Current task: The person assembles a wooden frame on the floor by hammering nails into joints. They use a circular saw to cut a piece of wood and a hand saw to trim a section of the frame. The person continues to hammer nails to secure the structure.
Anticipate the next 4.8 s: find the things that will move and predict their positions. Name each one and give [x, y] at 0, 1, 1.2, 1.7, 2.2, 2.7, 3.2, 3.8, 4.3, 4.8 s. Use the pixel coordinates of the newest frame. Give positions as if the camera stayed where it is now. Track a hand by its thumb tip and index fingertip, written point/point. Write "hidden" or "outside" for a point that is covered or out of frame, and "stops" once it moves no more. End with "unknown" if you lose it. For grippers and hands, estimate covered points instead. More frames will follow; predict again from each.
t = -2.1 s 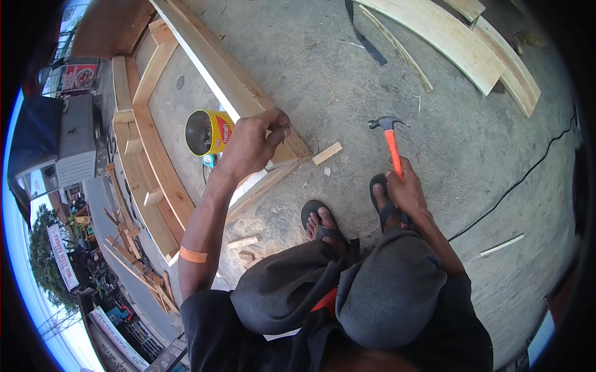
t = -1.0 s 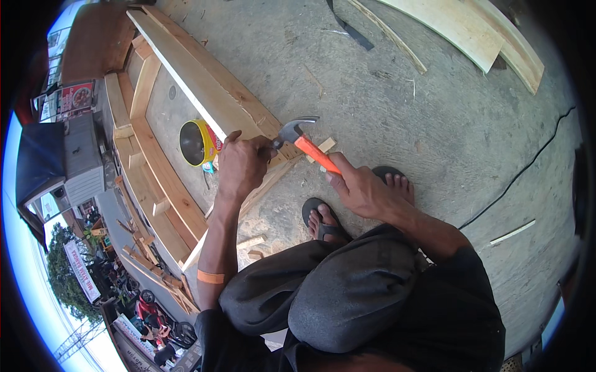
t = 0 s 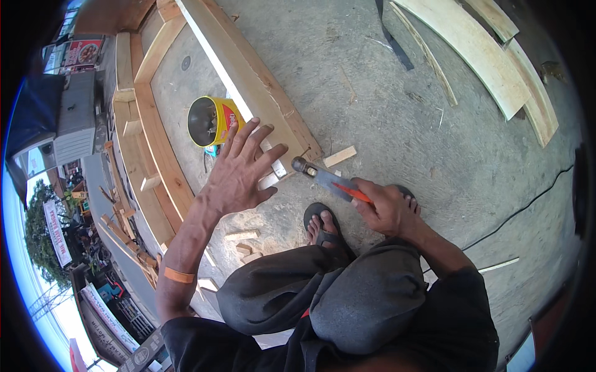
claw hammer with orange handle: [346, 190] [348, 213] [350, 261] [346, 129] [358, 161] [424, 110] [374, 99] [416, 100] [357, 121] [346, 134]
left hand: [269, 187]/[280, 148] [264, 195]/[231, 173] [266, 196]/[242, 195] [266, 194]/[244, 194] [261, 194]/[241, 196] [258, 197]/[240, 199] [260, 196]/[241, 198] [246, 84]/[245, 89] [255, 96]/[260, 100] [256, 95]/[261, 96]
right hand: [356, 206]/[355, 182] [371, 214]/[373, 196] [372, 247]/[371, 220] [354, 151]/[375, 146] [371, 182]/[372, 192] [429, 131]/[404, 149] [383, 120]/[382, 148] [422, 121]/[402, 142] [368, 152]/[368, 163] [361, 154]/[360, 171]

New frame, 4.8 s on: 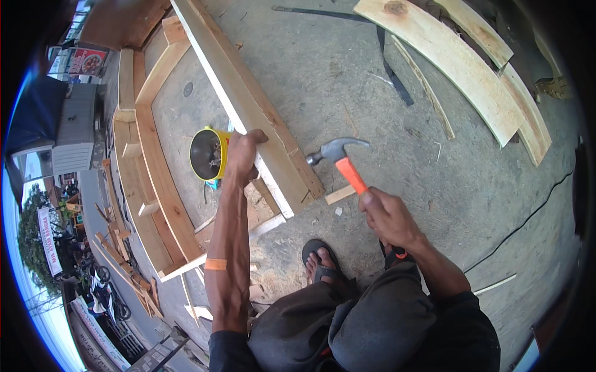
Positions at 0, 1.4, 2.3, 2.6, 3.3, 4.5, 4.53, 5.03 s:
claw hammer with orange handle: [351, 175] [394, 159] [332, 181] [337, 173] [329, 175] [396, 168] [402, 171] [443, 196]
steel nail: [305, 196] [305, 196] [302, 201] [306, 197] [300, 203] hidden hidden [428, 126]
left hand: [262, 132]/[267, 132] [264, 126]/[266, 126] [302, 214]/[283, 176] [298, 217]/[287, 185] [284, 203]/[281, 195] [279, 204]/[282, 194] [286, 204]/[289, 194] [329, 185]/[323, 181]
right hand: [366, 195]/[363, 210] [397, 179]/[385, 201] [353, 178]/[362, 164] [349, 181]/[359, 163] [351, 162]/[358, 155] [394, 186]/[402, 193] [398, 188]/[405, 196] [431, 206]/[433, 218]

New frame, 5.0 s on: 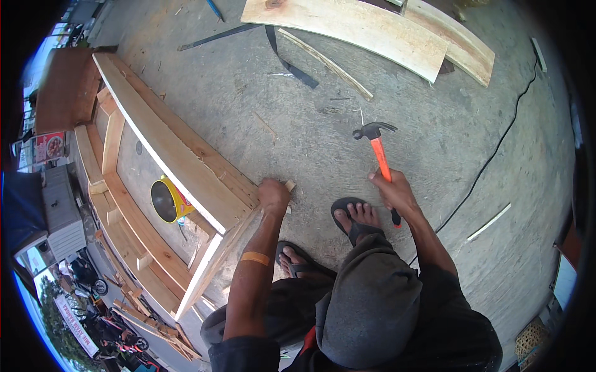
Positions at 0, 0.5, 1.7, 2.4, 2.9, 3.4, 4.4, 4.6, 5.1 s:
claw hammer with orange handle: [381, 160] [390, 158] [338, 168] [280, 187] [265, 199] [271, 202] [305, 253] [281, 237] [283, 236]
steel nail: hidden hidden [231, 204] [236, 211] [235, 211] [237, 214] [226, 219] stops
left hand: [278, 188]/[273, 186] [283, 170]/[278, 171] [228, 202]/[226, 199] [236, 210]/[228, 205] [238, 210]/[230, 206] [237, 213]/[232, 209] [225, 240]/[219, 209] stops
right hand: [372, 174]/[379, 185] [382, 173]/[386, 184] [338, 187]/[342, 187] [296, 208]/[296, 200] [283, 205]/[288, 204] [288, 203]/[292, 202] [314, 234]/[309, 231] [292, 222]/[287, 218] [295, 221]/[294, 216]

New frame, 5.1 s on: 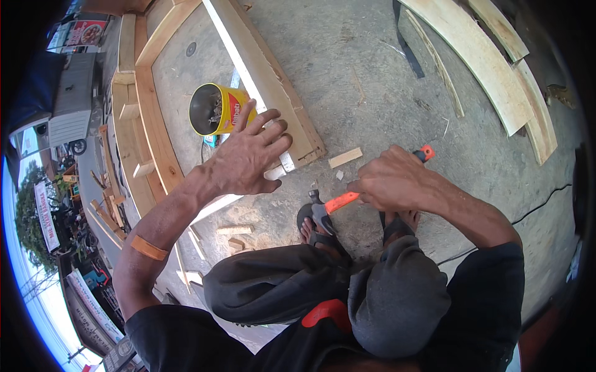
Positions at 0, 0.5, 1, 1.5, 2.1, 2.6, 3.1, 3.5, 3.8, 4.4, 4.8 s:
claw hammer with orange handle: [343, 200] [333, 184] [335, 223] [362, 185] [407, 153] [426, 141] [382, 151] [347, 170] [342, 174] [388, 160] [362, 176]
left hand: [272, 180]/[286, 142] [269, 184]/[287, 136] [266, 187]/[292, 144] [265, 182]/[290, 142] [260, 182]/[285, 141] [259, 183]/[284, 142] [259, 181]/[284, 142] [259, 183]/[284, 142] [260, 181]/[284, 141] [260, 185]/[283, 147] [273, 175]/[284, 144]
right hand: [364, 190]/[363, 184] [360, 187]/[353, 176] [373, 205]/[378, 199] [395, 189]/[389, 180] [409, 179]/[393, 176] [402, 171]/[388, 180] [379, 180]/[372, 190] [374, 178]/[368, 186] [362, 185]/[361, 189] [356, 185]/[355, 189] [359, 192]/[361, 198]

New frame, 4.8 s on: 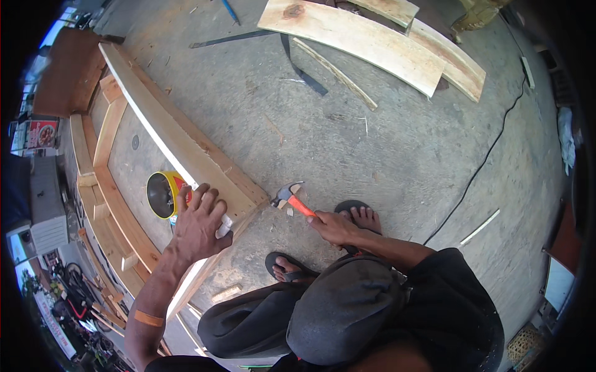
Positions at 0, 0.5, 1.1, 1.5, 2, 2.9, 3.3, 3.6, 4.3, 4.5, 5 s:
claw hammer with orange handle: [302, 207] [331, 214] [331, 214] [328, 213] [368, 164] [338, 147] [346, 140] [340, 148] [369, 163] stops
steel nail: hidden hidden [311, 154] [315, 131] [312, 131] [315, 135] [315, 134] [312, 136] [299, 158] [175, 212] hidden
left hand: [227, 235]/[224, 207] [244, 218]/[241, 212] [303, 150]/[301, 144] [309, 130]/[305, 130] [309, 133]/[307, 131] [310, 133]/[310, 134] [310, 135]/[309, 134] [308, 136]/[308, 136] [279, 161]/[286, 158] [179, 243]/[189, 236] [312, 328]/[307, 322]
right hand: [310, 221]/[316, 225] [358, 76]/[359, 72] [326, 156]/[327, 149] [337, 222]/[337, 209] [376, 186]/[376, 175] [358, 164]/[354, 147] [359, 161]/[358, 143] [358, 164]/[356, 148] [371, 181]/[372, 171] stops

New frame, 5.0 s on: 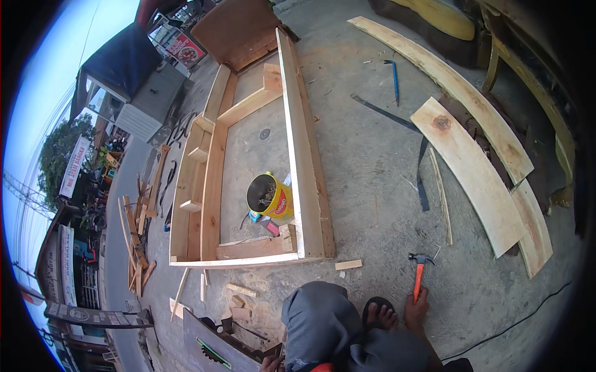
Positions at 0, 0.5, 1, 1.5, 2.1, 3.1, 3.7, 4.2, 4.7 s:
claw hammer with orange handle: [418, 279] [418, 280] [417, 279] [416, 277] [420, 280] [375, 260] [354, 270] [406, 266] [355, 271]
left hand: [281, 361]/[282, 354] [289, 361]/[290, 357] [289, 361]/[290, 358] [283, 366]/[285, 366] [205, 284]/[208, 276] [315, 243]/[317, 245] [316, 242]/[317, 239] [291, 264]/[279, 227] [291, 260]/[273, 224]
right hand: [413, 294]/[419, 288] [412, 294]/[418, 287] [411, 294]/[418, 288] [410, 294]/[416, 288] [410, 292]/[415, 288] [357, 280]/[365, 266] [356, 284]/[362, 272] [370, 282]/[376, 272] [349, 289]/[356, 279]

